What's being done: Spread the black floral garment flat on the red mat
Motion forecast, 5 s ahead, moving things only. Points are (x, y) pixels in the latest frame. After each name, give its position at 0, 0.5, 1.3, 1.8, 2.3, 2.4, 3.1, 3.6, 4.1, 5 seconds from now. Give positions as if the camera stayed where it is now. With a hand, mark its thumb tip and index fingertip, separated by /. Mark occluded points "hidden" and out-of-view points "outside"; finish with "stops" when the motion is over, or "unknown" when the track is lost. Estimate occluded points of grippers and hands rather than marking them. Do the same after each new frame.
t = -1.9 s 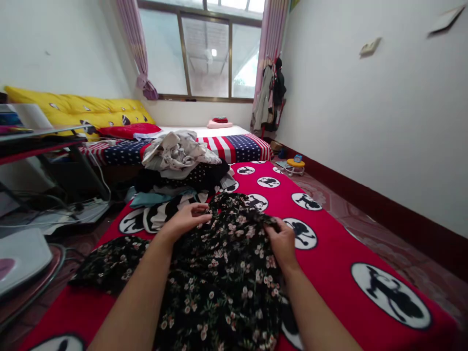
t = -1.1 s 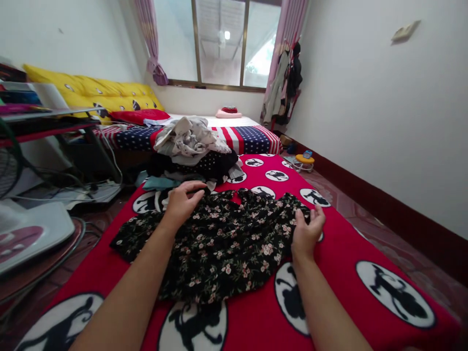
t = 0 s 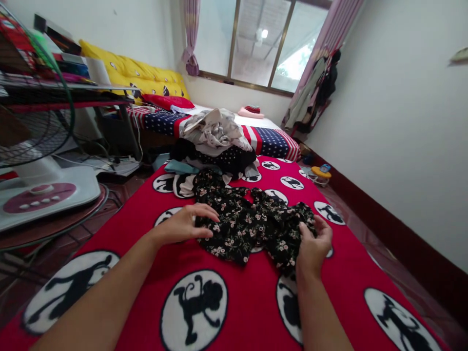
black floral garment: (245, 222) (251, 215) (258, 227) (257, 244) (252, 245) (234, 243) (232, 260) (230, 254) (213, 239) (207, 248)
left hand: (212, 234)/(219, 219) (214, 207)/(214, 214) (256, 279)/(255, 286) (280, 226)/(289, 202) (254, 214)/(256, 208) (227, 206)/(228, 201) (175, 232)/(173, 227) (197, 230)/(200, 219) (168, 211)/(166, 212) (233, 227)/(240, 202)
right hand: (302, 221)/(311, 215) (291, 220)/(289, 222) (250, 270)/(243, 243) (229, 293)/(229, 286) (221, 311)/(233, 309) (231, 310)/(242, 312) (340, 300)/(324, 286) (293, 248)/(283, 230) (244, 171)/(249, 156) (299, 293)/(300, 265)

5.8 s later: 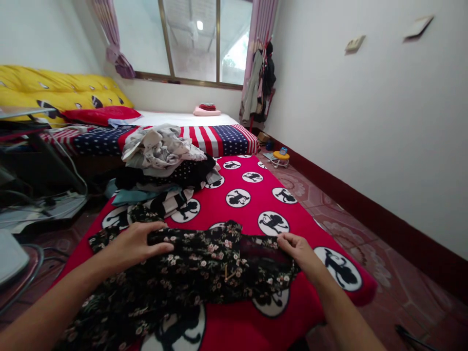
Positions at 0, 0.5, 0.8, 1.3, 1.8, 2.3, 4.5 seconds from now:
black floral garment: (179, 273) (148, 271) (170, 162) (210, 239) (221, 247) (218, 264) (207, 271)
right hand: (276, 241)/(272, 244) (265, 246)/(261, 246) (259, 150)/(256, 142) (282, 210)/(274, 206) (248, 244)/(250, 244) (250, 241)/(252, 245) (265, 231)/(268, 229)

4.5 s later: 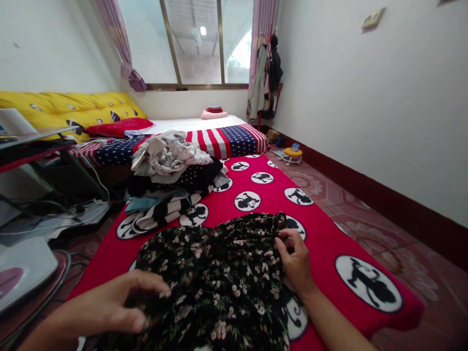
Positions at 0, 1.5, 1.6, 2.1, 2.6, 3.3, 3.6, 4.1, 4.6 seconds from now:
black floral garment: (216, 283) (214, 262) (212, 261) (208, 258) (205, 259) (209, 268) (211, 272) (205, 274) (209, 262)
right hand: (277, 239)/(280, 235) (283, 189)/(284, 186) (280, 187)/(282, 179) (272, 229)/(268, 226) (261, 211)/(265, 197) (268, 203)/(271, 202) (292, 206)/(298, 209) (258, 296)/(247, 271) (318, 240)/(315, 234)

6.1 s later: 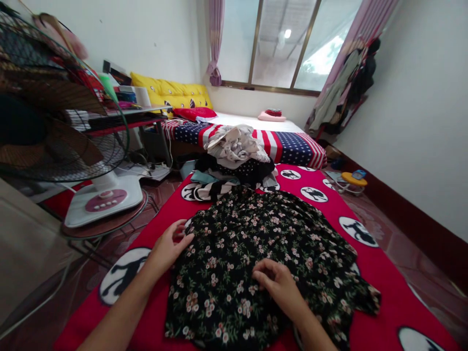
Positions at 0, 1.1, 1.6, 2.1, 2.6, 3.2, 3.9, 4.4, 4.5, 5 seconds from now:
black floral garment: (260, 258) (274, 257) (268, 261) (267, 257) (270, 257) (261, 259) (270, 263) (255, 257) stops
left hand: (194, 232)/(188, 222) (252, 296)/(271, 271) (219, 220)/(210, 204) (207, 199)/(214, 190) (222, 235)/(227, 218) (211, 213)/(208, 214) (233, 243)/(240, 215) (183, 179)/(185, 171) (193, 188)/(196, 184) (220, 223)/(222, 215)
right hand: (255, 270)/(254, 275) (261, 272)/(264, 247) (310, 259)/(311, 257) (309, 253)/(305, 254) (309, 251)/(303, 251) (306, 250)/(300, 251) (306, 250)/(299, 250) (305, 249)/(298, 245) (305, 249)/(297, 243) (278, 252)/(278, 244)

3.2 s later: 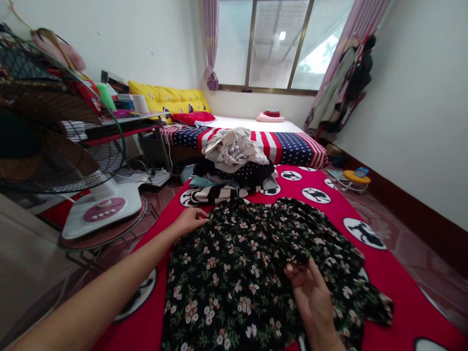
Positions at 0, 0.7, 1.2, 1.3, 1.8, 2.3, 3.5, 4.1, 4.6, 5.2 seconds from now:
black floral garment: (263, 268) (272, 272) (256, 266) (256, 266) (255, 265) (249, 264) (248, 247) (247, 244) (244, 241) (240, 249)
left hand: (210, 219)/(208, 221) (234, 251)/(239, 221) (180, 186)/(182, 178) (191, 195)/(194, 191) (219, 230)/(222, 221) (215, 224)/(215, 212) (217, 229)/(218, 219) stops
right hand: (310, 258)/(303, 258) (309, 257)/(303, 257) (309, 257)/(301, 252) (308, 257)/(300, 249) (280, 261)/(280, 251) (273, 179)/(273, 168) (315, 201)/(313, 202) (291, 197)/(291, 195) (274, 188)/(277, 184) (333, 229)/(331, 229)

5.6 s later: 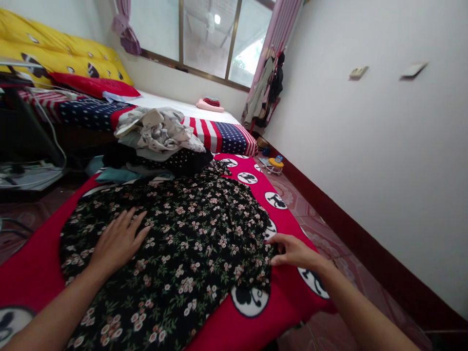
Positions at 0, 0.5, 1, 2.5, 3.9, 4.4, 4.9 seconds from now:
black floral garment: (179, 249) (183, 254) (185, 240) (177, 242) (172, 242) (179, 235) (179, 231)
left hand: (148, 229)/(146, 213) (88, 297)/(99, 266) outside (205, 285)/(210, 293) (215, 264)/(223, 268) (236, 256)/(238, 234) (235, 258)/(239, 234)
right hand: (271, 259)/(267, 244) (268, 253)/(266, 248) (187, 322)/(180, 322) (272, 215)/(273, 220) (280, 222)/(277, 223) (258, 202)/(259, 205) (242, 184)/(248, 184)

